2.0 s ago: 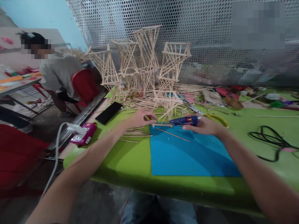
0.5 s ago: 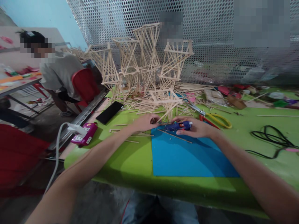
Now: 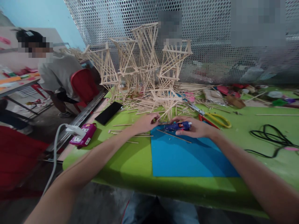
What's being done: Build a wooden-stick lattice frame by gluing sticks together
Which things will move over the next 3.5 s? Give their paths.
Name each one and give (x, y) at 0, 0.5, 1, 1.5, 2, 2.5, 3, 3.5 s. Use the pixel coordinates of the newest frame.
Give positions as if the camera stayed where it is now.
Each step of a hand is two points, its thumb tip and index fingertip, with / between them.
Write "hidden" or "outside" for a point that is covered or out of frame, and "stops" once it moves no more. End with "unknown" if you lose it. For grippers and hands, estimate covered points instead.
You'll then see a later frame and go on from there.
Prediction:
left hand: (160, 123)/(160, 121) (156, 122)/(160, 121) (156, 122)/(160, 121) (157, 122)/(159, 123) (153, 116)/(154, 116) (150, 117)/(150, 119) (157, 129)/(157, 126) (157, 130)/(155, 127)
right hand: (177, 134)/(171, 124) (177, 134)/(170, 123) (178, 134)/(171, 123) (177, 134)/(171, 124) (179, 131)/(173, 123) (176, 131)/(176, 127) (174, 131)/(174, 127) (173, 132)/(175, 130)

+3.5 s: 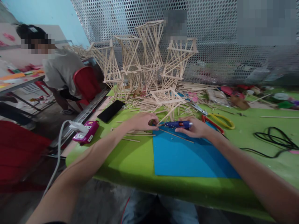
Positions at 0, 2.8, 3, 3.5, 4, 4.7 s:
blue hot glue gun: (180, 125) (233, 117) stops
small wooden-stick lattice frame: (168, 105) (170, 107) (169, 104) (181, 111) (171, 97) (164, 97)
thin wooden stick: (177, 136) (177, 136) (177, 136) (177, 136) (177, 136) (194, 111)
left hand: (159, 129)/(157, 126) (157, 122)/(157, 123) (157, 118)/(156, 119) (159, 119)/(161, 120) (155, 111)/(157, 111) (154, 113)/(155, 115)
right hand: (175, 131)/(178, 129) (230, 113)/(238, 107) (219, 105)/(221, 100) (185, 115)/(181, 116) (182, 131)/(185, 124) (187, 117)/(186, 118)

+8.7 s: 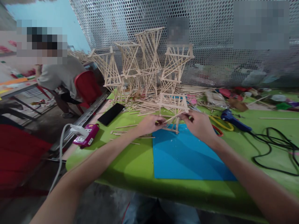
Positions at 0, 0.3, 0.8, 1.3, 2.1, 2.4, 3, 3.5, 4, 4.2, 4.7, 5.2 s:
right hand: (180, 115)/(179, 116) (183, 113)/(186, 116) (188, 112)/(184, 108) (187, 112)/(184, 108) (189, 112)/(184, 109) (189, 112)/(184, 109) (190, 112)/(184, 109) (189, 112)/(185, 108) (190, 110)/(186, 109) (191, 109)/(186, 109) (191, 109)/(186, 109) (189, 111)/(184, 108)

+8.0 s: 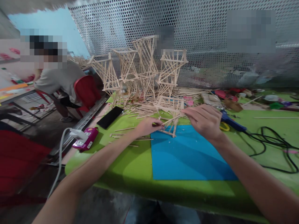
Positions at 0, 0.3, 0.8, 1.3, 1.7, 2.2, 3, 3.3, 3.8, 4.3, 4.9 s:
small wooden-stick lattice frame: (169, 114) (169, 114) (170, 115) (170, 115) (172, 114) (175, 107) (173, 103) (169, 102) (164, 104) (159, 105) (161, 109)
left hand: (163, 128)/(164, 128) (164, 128)/(164, 128) (156, 122)/(160, 119) (151, 130)/(156, 125) (155, 125)/(156, 125) (151, 108)/(151, 110) (158, 122)/(159, 121) (164, 122)/(161, 118) (153, 114)/(156, 113) (150, 110)/(152, 114) (152, 113)/(152, 116)
right hand: (185, 113)/(180, 111) (185, 114)/(179, 112) (186, 113)/(183, 110) (186, 112)/(183, 110) (191, 110)/(188, 108) (195, 105)/(196, 106) (189, 107)/(192, 109) (182, 113)/(184, 114) (176, 116)/(179, 119) (170, 121)/(172, 117) (171, 121)/(173, 119)

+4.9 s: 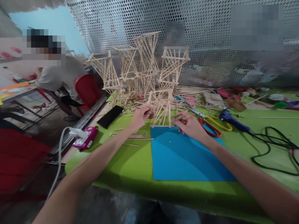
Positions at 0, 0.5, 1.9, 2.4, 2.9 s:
left hand: (153, 112)/(153, 116) (154, 113)/(155, 117) (157, 122)/(154, 122) (162, 129)/(159, 129) (161, 128)/(160, 128)
right hand: (172, 120)/(174, 119) (175, 117)/(174, 115) (168, 124)/(171, 116) stops

